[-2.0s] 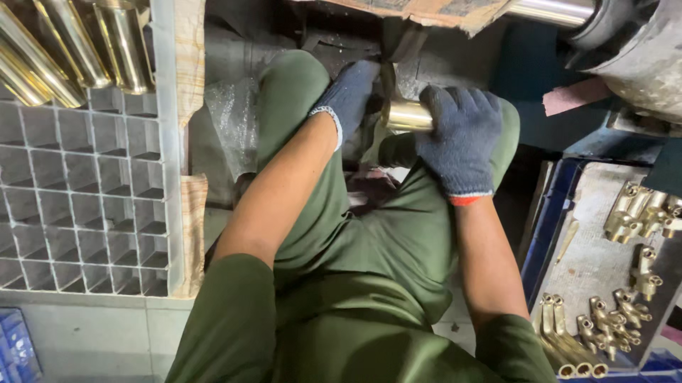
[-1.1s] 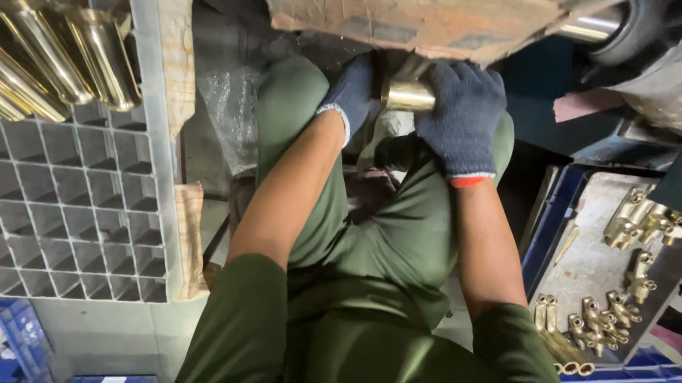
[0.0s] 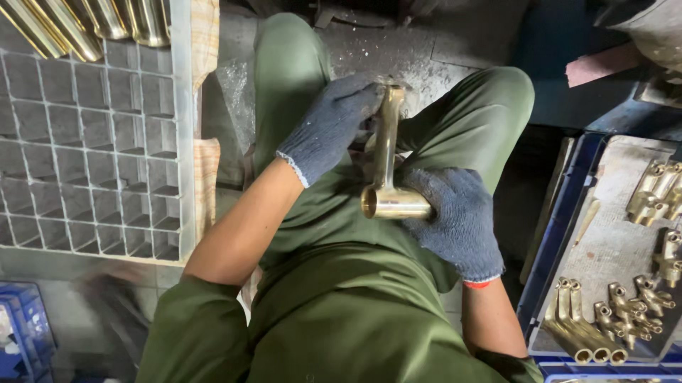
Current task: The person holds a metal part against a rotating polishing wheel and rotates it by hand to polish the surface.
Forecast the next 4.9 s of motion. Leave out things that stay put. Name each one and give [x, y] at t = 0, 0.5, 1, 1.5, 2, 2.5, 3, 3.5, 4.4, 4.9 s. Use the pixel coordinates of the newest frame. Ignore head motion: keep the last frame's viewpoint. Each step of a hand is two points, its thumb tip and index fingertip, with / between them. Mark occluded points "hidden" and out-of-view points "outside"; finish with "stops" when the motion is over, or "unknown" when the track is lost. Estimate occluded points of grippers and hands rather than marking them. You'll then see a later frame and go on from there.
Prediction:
brass faucet body with spout: [392, 185] [414, 84] [415, 67] [423, 71] [395, 112] [386, 184] [382, 185] [390, 173] [420, 63] [383, 183]
left hand: [369, 98]/[382, 93] [370, 40]/[386, 26] [387, 43]/[389, 43] [396, 28]/[404, 29] [372, 50]/[383, 58] [367, 96]/[372, 80] [365, 103]/[376, 92] [375, 89]/[378, 89] [375, 39]/[388, 45] [356, 102]/[365, 94]
right hand: [409, 214]/[413, 177] [427, 104]/[431, 77] [427, 72]/[434, 49] [432, 76]/[440, 56] [410, 142]/[415, 107] [409, 208]/[409, 169] [415, 211]/[408, 169] [413, 202]/[418, 163] [434, 86]/[434, 46] [410, 206]/[410, 170]

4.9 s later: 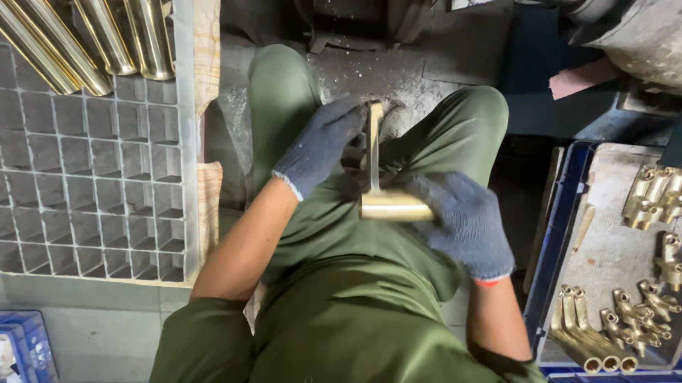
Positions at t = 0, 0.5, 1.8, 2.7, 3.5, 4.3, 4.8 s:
brass faucet body with spout: [388, 196] [395, 219] [402, 117] [393, 98] [406, 160] [388, 99] [383, 97]
left hand: [358, 119]/[367, 110] [400, 161]/[410, 152] [372, 68]/[390, 79] [377, 37]/[383, 54] [358, 83]/[386, 109] [367, 42]/[382, 55] [355, 38]/[371, 45]
right hand: [416, 218]/[414, 183] [397, 242]/[401, 210] [388, 141]/[386, 125] [372, 126]/[374, 110] [383, 206]/[383, 184] [374, 118]/[373, 96] [369, 124]/[367, 103]

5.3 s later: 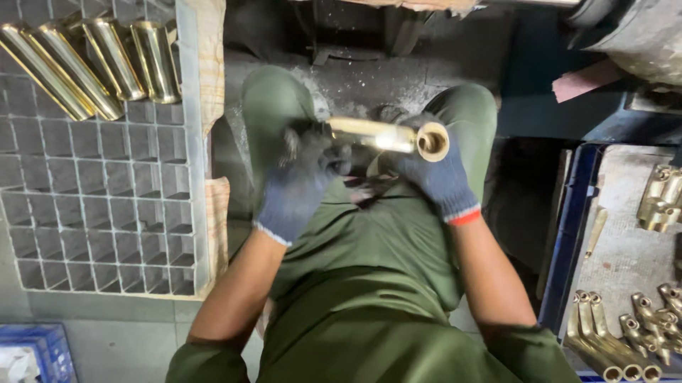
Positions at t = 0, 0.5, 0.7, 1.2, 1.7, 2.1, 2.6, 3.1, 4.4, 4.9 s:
brass faucet body with spout: [396, 137] [400, 65] [416, 69] [411, 133] [384, 142] [371, 90] [395, 184] [406, 175] [410, 112] [406, 98]
left hand: [286, 136]/[326, 130] [314, 72]/[331, 63] [320, 71]/[338, 64] [312, 123]/[329, 116] [367, 70]/[390, 82] [349, 61]/[370, 65] [314, 131]/[329, 125] [364, 179]/[374, 188] [376, 92]/[378, 98] [373, 75]/[376, 88]
right hand: [388, 157]/[402, 130] [398, 94]/[402, 76] [397, 89]/[397, 76] [402, 163]/[417, 134] [390, 148]/[371, 139] [383, 82]/[369, 81] [382, 221]/[373, 176] [399, 204]/[401, 180] [435, 126]/[420, 127] [434, 107]/[424, 110]

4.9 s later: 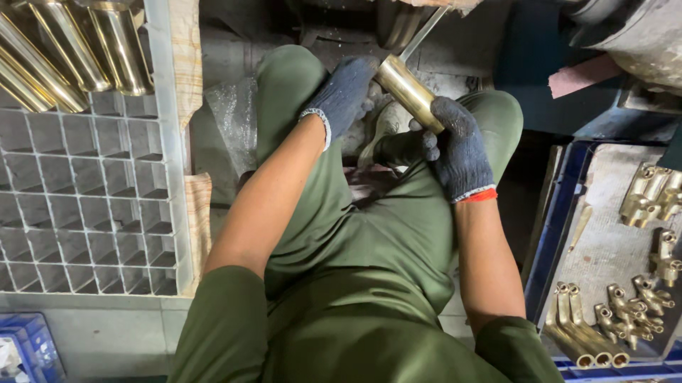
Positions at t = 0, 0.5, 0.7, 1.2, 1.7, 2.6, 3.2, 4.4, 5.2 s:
brass faucet body with spout: [409, 90] [415, 88] [418, 87] [414, 89] [419, 197] [435, 79] [423, 61] [422, 191] [421, 59]
left hand: [375, 64]/[378, 77] [376, 63]/[379, 78] [375, 65]/[376, 82] [368, 75]/[378, 91] [357, 193]/[363, 184] [392, 62]/[398, 74] [381, 46]/[384, 61] [369, 164]/[371, 173] [375, 63]/[386, 64]
right hand: [439, 103]/[427, 106] [449, 93]/[435, 99] [451, 85]/[434, 90] [454, 74]/[428, 96] [408, 226]/[413, 189] [446, 106]/[457, 68] [436, 88]/[445, 58] [416, 211]/[426, 185] [457, 77]/[465, 40]

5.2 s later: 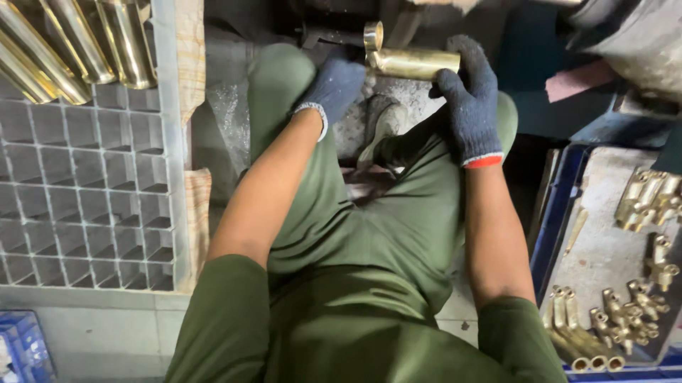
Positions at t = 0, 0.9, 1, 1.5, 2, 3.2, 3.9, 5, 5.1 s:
brass faucet body with spout: [409, 62] [398, 80] [386, 105] [401, 84] [352, 65] [376, 75] [378, 85] [358, 69] [356, 65]
left hand: [365, 66]/[376, 68] [354, 86]/[362, 99] [349, 114]/[358, 127] [358, 72]/[363, 64] [300, 66]/[305, 66] [314, 93]/[319, 80] [321, 98]/[329, 85] [311, 72]/[315, 77] [309, 60]/[314, 75]
right hand: [443, 77]/[450, 42] [436, 51]/[423, 77] [429, 88]/[420, 102] [441, 79]/[425, 77] [396, 62]/[388, 69] [424, 83]/[404, 77] [425, 85]/[410, 87] [405, 74]/[393, 79] [404, 72]/[391, 83]

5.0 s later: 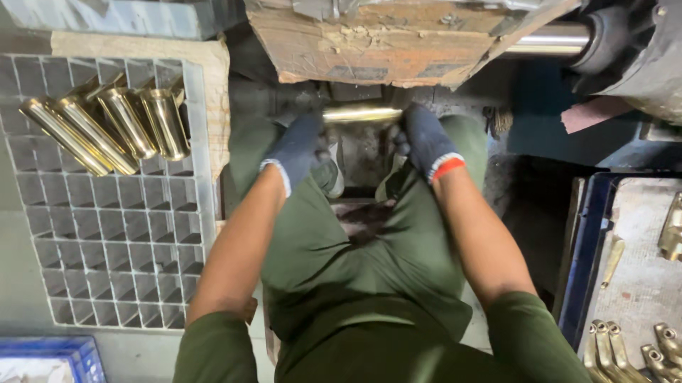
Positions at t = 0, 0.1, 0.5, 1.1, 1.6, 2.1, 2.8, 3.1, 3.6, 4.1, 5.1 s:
brass faucet body with spout: [361, 113] [359, 110] [379, 113] [374, 112] [368, 112] [365, 169] [418, 117] [390, 114] [403, 114] [406, 112] [372, 110]
left hand: [319, 120]/[323, 123] [315, 111]/[322, 123] [341, 122]/[348, 120] [348, 127]/[344, 121] [328, 101]/[336, 118] [317, 175]/[319, 176] [376, 107]/[374, 113] [347, 111]/[349, 119] [356, 118]/[361, 123] [358, 116]/[360, 122] [332, 137]/[335, 127]
right hand: [406, 113]/[395, 119] [404, 111]/[393, 122] [425, 110]/[410, 122] [418, 105]/[407, 117] [416, 98]/[402, 117] [407, 164]/[397, 178] [449, 124]/[439, 126] [425, 116]/[412, 112] [444, 111]/[428, 111] [448, 114]/[432, 111] [419, 108]/[407, 121]

